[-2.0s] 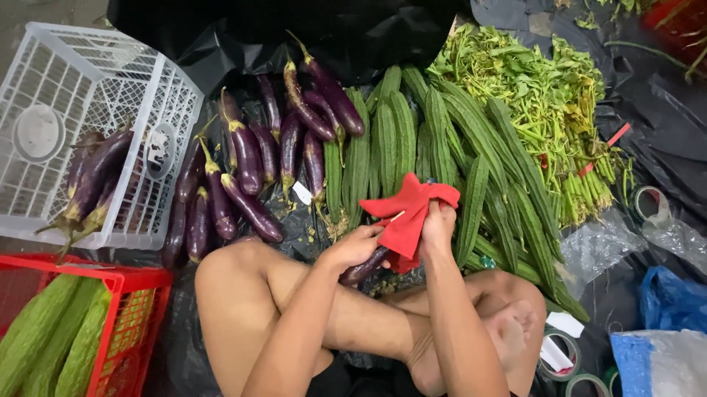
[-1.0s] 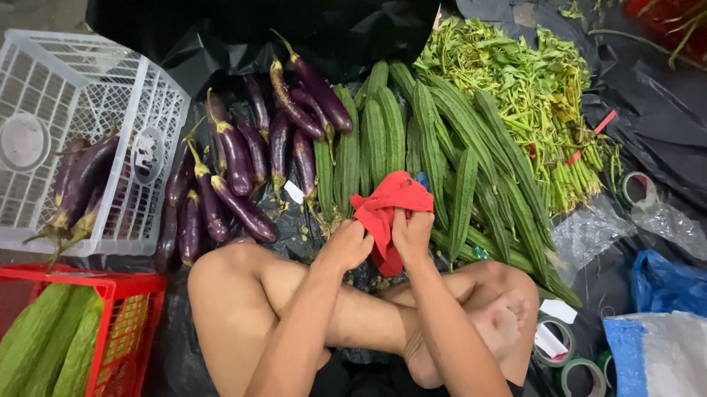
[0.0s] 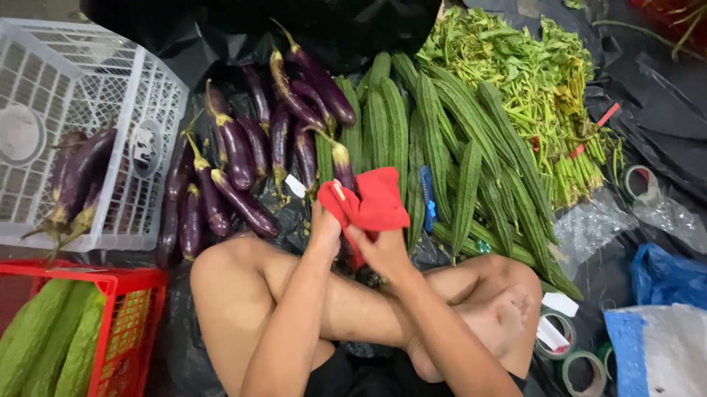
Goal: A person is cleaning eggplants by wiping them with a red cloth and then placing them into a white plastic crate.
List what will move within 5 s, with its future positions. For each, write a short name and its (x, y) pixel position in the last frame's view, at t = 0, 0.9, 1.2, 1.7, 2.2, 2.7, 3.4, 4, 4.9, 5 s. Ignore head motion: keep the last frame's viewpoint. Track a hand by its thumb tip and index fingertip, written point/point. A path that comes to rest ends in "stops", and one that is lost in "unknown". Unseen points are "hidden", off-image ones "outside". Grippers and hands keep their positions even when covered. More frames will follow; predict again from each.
red cloth: (370, 206) (367, 220) (377, 221) (371, 219) (374, 262) (404, 253) (409, 245) stops
slender purple eggplant: (346, 187) (326, 183) (359, 192) (359, 197) (344, 217) (387, 223) (336, 234) (156, 199) (55, 186) (45, 183)
left hand: (337, 183)/(348, 198) (323, 174)/(330, 173) (356, 187)/(368, 196) (343, 194)/(363, 196) (322, 184)/(348, 178) (392, 230)/(385, 218) (309, 241)/(326, 223) (136, 245)/(119, 203) (29, 208)/(21, 201) (31, 199)/(14, 192)
right hand: (352, 231)/(360, 212) (365, 245)/(361, 222) (375, 242)/(369, 223) (360, 225)/(366, 206) (372, 273)/(370, 257) (412, 234)/(423, 235) (323, 268)/(314, 243) (249, 318)/(229, 294) (314, 260)/(311, 248) (338, 248)/(334, 236)

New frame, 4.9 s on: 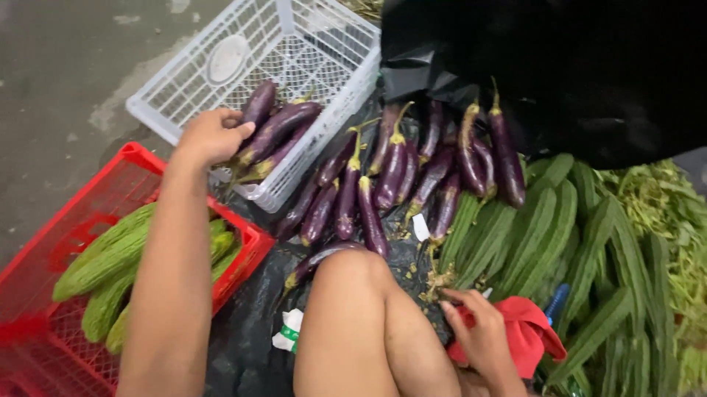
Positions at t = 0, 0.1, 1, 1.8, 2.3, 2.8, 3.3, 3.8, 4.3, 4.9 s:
red cloth: (519, 335) (518, 336) (505, 330) (490, 314) (486, 316) (482, 322) (481, 333) (480, 335) (483, 323) (506, 318)
plump purple eggplant: (391, 173) (391, 173) (400, 164) (474, 270) (476, 275) (469, 272) (475, 284) (482, 303) (482, 289) (482, 298)
left hand: (247, 131)/(238, 120) (259, 127)/(244, 113) (415, 188)/(395, 164) (510, 294)/(492, 281) (511, 282)/(509, 282) (496, 264)/(492, 268) (520, 297)/(498, 283) (516, 334)/(505, 305) (521, 314)/(507, 290) (514, 322)/(507, 297)
right hand: (447, 309)/(447, 295) (469, 308)/(470, 294) (520, 310)/(513, 300) (550, 314)/(536, 311) (529, 316)/(547, 307) (522, 315)/(536, 297) (525, 328)/(524, 312) (528, 314)/(537, 310) (525, 314)/(530, 310) (548, 326)/(552, 312)

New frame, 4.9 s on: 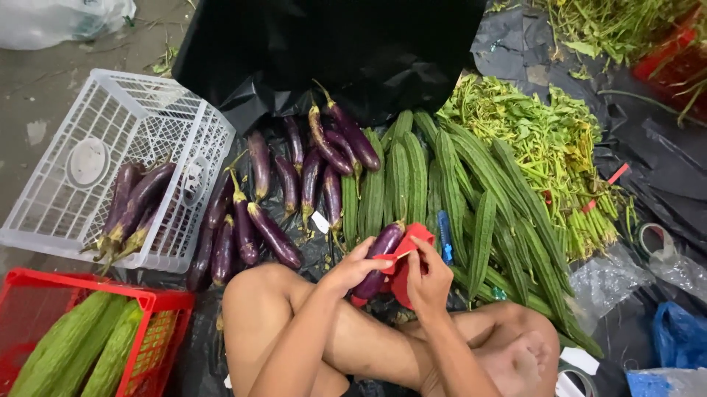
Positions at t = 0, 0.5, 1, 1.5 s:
red cloth: (404, 265) (424, 250) (415, 252) (381, 261)
plump purple eggplant: (378, 258) (377, 278) (369, 286) (357, 241)
left hand: (392, 264)/(386, 247) (398, 279)/(402, 258) (381, 249)/(396, 250) (350, 221)/(371, 235)
right hand: (411, 252)/(408, 240) (406, 254)/(401, 236) (378, 268)/(386, 244) (364, 289)/(356, 280)

